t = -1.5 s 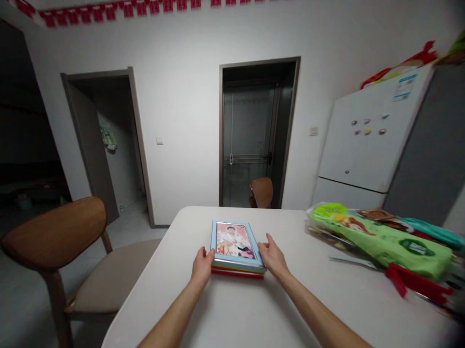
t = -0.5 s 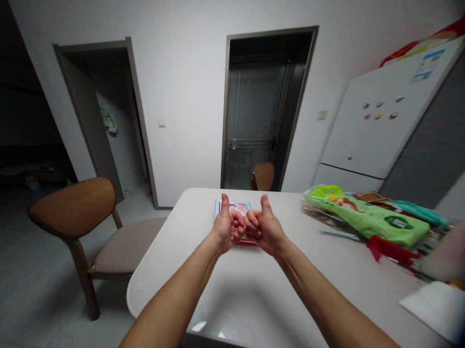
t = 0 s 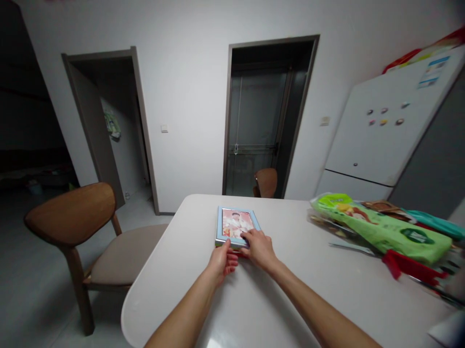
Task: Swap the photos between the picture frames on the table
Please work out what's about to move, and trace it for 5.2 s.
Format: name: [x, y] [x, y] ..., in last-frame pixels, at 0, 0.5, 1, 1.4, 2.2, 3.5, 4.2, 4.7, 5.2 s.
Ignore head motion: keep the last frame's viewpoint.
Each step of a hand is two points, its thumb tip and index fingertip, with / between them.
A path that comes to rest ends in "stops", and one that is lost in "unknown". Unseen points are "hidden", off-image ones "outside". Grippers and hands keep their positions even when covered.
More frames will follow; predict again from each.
light blue picture frame: [238, 226] [288, 257] [264, 319] [257, 315] [256, 315] [255, 308] [259, 311] [268, 312] [266, 313]
brown backing board with stand: hidden [282, 261] [265, 319] [257, 315] [255, 315] [254, 308] [201, 302] [200, 303] [184, 302]
pink photo of person in white: [238, 225] hidden hidden hidden hidden hidden [259, 310] [268, 312] [236, 288]
left hand: [231, 233]/[237, 250] [284, 304]/[278, 273] unknown
right hand: [240, 244]/[240, 236] [303, 258]/[285, 243] [294, 304]/[278, 290] [287, 307]/[283, 286] [243, 308]/[238, 308] [260, 325]/[252, 304] [276, 298]/[276, 280] [293, 298]/[285, 275] [290, 298]/[287, 276]

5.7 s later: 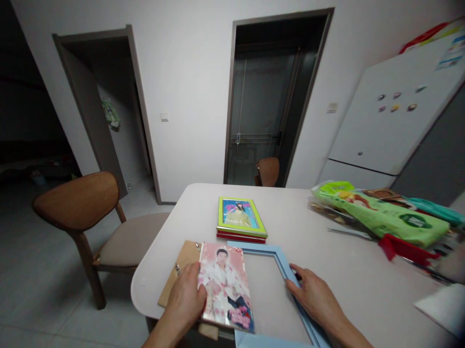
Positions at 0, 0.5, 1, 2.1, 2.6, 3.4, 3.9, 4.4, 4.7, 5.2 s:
brown backing board with stand: [186, 276] [186, 276] [186, 276] [195, 280] [194, 288] [266, 283] [262, 279] [263, 283] [262, 280] [261, 280]
pink photo of person in white: [224, 284] [223, 284] [242, 259] [262, 289] [266, 289] hidden hidden hidden hidden hidden
left hand: [198, 286]/[202, 265] [222, 335]/[230, 288] [231, 269]/[231, 255] [196, 331]/[194, 280] [189, 300]/[187, 271] [260, 325]/[257, 294] outside/[252, 315] outside/[253, 314] [262, 344]/[253, 320] [262, 344]/[252, 320]
right hand: [290, 277]/[289, 265] [264, 279]/[259, 266] [259, 265]/[252, 256] [255, 281]/[253, 261] [225, 325]/[206, 286] [298, 328]/[280, 297] [283, 280]/[272, 272] [286, 282]/[276, 273] [274, 308]/[260, 300] [262, 309]/[250, 300]

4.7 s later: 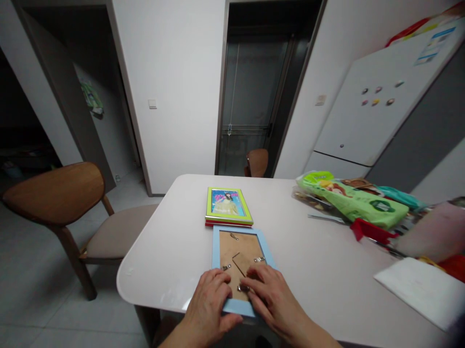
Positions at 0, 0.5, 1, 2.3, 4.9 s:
light blue picture frame: [244, 265] [243, 265] [243, 268] [253, 267] [320, 256]
lime green picture frame: [227, 204] [227, 204] [227, 204] [227, 204] [256, 281]
left hand: [243, 322]/[235, 301] [242, 322]/[234, 301] [239, 322]/[233, 302] [267, 323]/[267, 298] [234, 272]/[230, 244]
right hand: [254, 289]/[242, 282] [244, 290]/[233, 284] [225, 268]/[224, 273] [291, 257]/[280, 253] [240, 327]/[225, 307]

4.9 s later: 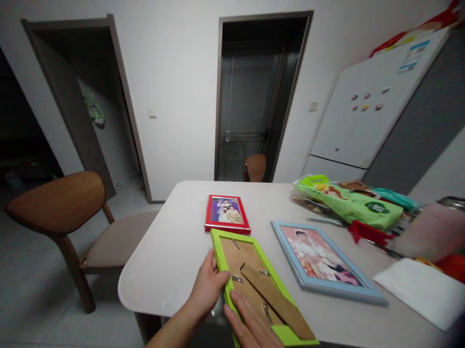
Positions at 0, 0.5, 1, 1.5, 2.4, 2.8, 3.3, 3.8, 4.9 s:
lime green picture frame: [254, 282] [239, 275] [242, 277] [238, 275] [237, 273] [238, 276] [242, 282] [242, 282] [246, 272]
brown backing board with stand: [254, 281] [238, 273] [240, 274] [237, 274] [235, 271] [237, 273] [232, 265] [216, 266] [174, 267]
blue photo of woman in yellow dress: [226, 209] [226, 209] [226, 209] [226, 209] [226, 209] [226, 209] [226, 209] [226, 209] [243, 267]
left hand: [233, 275]/[229, 247] [215, 277]/[213, 253] [214, 281]/[212, 253] [213, 281]/[214, 252] [215, 282]/[213, 253] [214, 282]/[213, 254] [218, 260]/[217, 251] [203, 257]/[206, 258] [265, 267]/[245, 230]
right hand: [241, 330]/[225, 310] [235, 292]/[226, 274] [253, 260]/[245, 257] [228, 242]/[225, 244] [248, 303]/[240, 303] [239, 291]/[234, 277] [236, 271]/[228, 262] [247, 264]/[242, 256] [257, 250]/[260, 235]

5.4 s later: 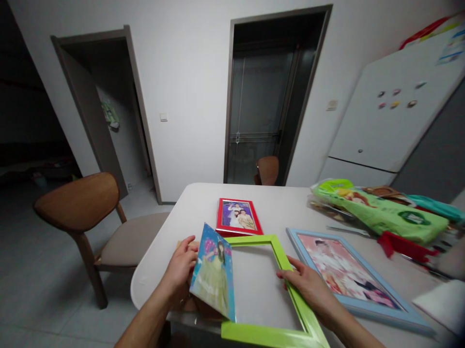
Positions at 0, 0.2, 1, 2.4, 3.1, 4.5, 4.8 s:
brown backing board with stand: [187, 290] [187, 290] [187, 290] [187, 290] [185, 274] [213, 272] [259, 286]
blue photo of woman in yellow dress: [214, 274] [220, 281] [223, 270] [266, 284] [261, 285] [266, 278] hidden
left hand: [203, 254]/[198, 236] [199, 262]/[195, 251] [245, 327]/[241, 271] [243, 333]/[241, 288] [215, 333]/[215, 285] [213, 316]/[207, 277] [269, 343]/[258, 294]
right hand: [280, 269]/[279, 256] [286, 274]/[284, 263] [236, 258]/[228, 251] [276, 264]/[264, 256] [263, 268]/[265, 263] [235, 299]/[223, 273] [290, 316]/[273, 291]

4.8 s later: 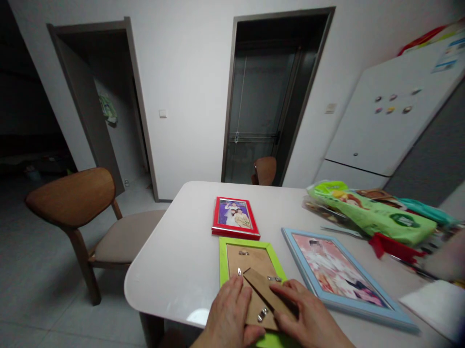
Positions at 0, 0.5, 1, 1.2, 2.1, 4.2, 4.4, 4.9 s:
lime green picture frame: [254, 286] [251, 283] [252, 279] [251, 280] [249, 278] [314, 267] [342, 261] [338, 268]
brown backing board with stand: [254, 283] [252, 279] [252, 276] [250, 277] [247, 274] hidden hidden hidden
blue photo of woman in yellow dress: hidden hidden hidden hidden hidden [327, 264] [349, 260] [340, 266]
left hand: [261, 340]/[252, 292] [256, 346]/[243, 300] outside/[240, 313] outside/[240, 314] outside/[239, 316] [336, 320]/[297, 267] [333, 295]/[314, 261] [302, 275]/[290, 252]
right hand: [283, 313]/[266, 288] [272, 280]/[265, 273] [271, 273]/[265, 278] [269, 280]/[262, 279] [231, 272]/[226, 276] [329, 267]/[309, 253] [367, 256]/[363, 243] [359, 258]/[359, 251]

